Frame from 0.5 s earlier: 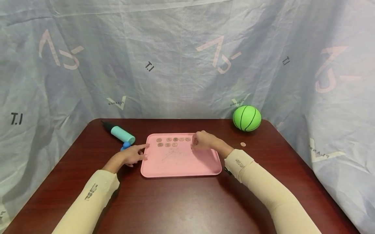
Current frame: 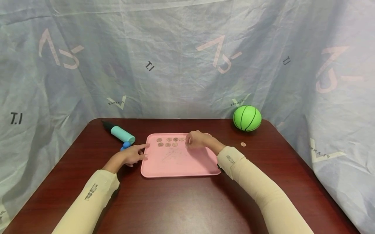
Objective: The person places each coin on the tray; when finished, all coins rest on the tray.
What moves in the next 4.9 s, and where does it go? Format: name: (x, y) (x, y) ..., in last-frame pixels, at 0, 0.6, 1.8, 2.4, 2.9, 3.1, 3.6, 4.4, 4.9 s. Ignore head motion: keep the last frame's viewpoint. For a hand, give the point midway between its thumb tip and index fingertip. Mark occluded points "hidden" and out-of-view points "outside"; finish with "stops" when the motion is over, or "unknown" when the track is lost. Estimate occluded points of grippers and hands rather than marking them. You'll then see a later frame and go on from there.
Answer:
small round coin: (243, 144) (243, 144) hidden (243, 144) (242, 145) (243, 145) (241, 146) (214, 145) (196, 147)
right hand: (189, 146) (184, 146) (240, 142) (245, 145) (244, 145) (245, 145) (244, 148) (216, 145) (199, 147)

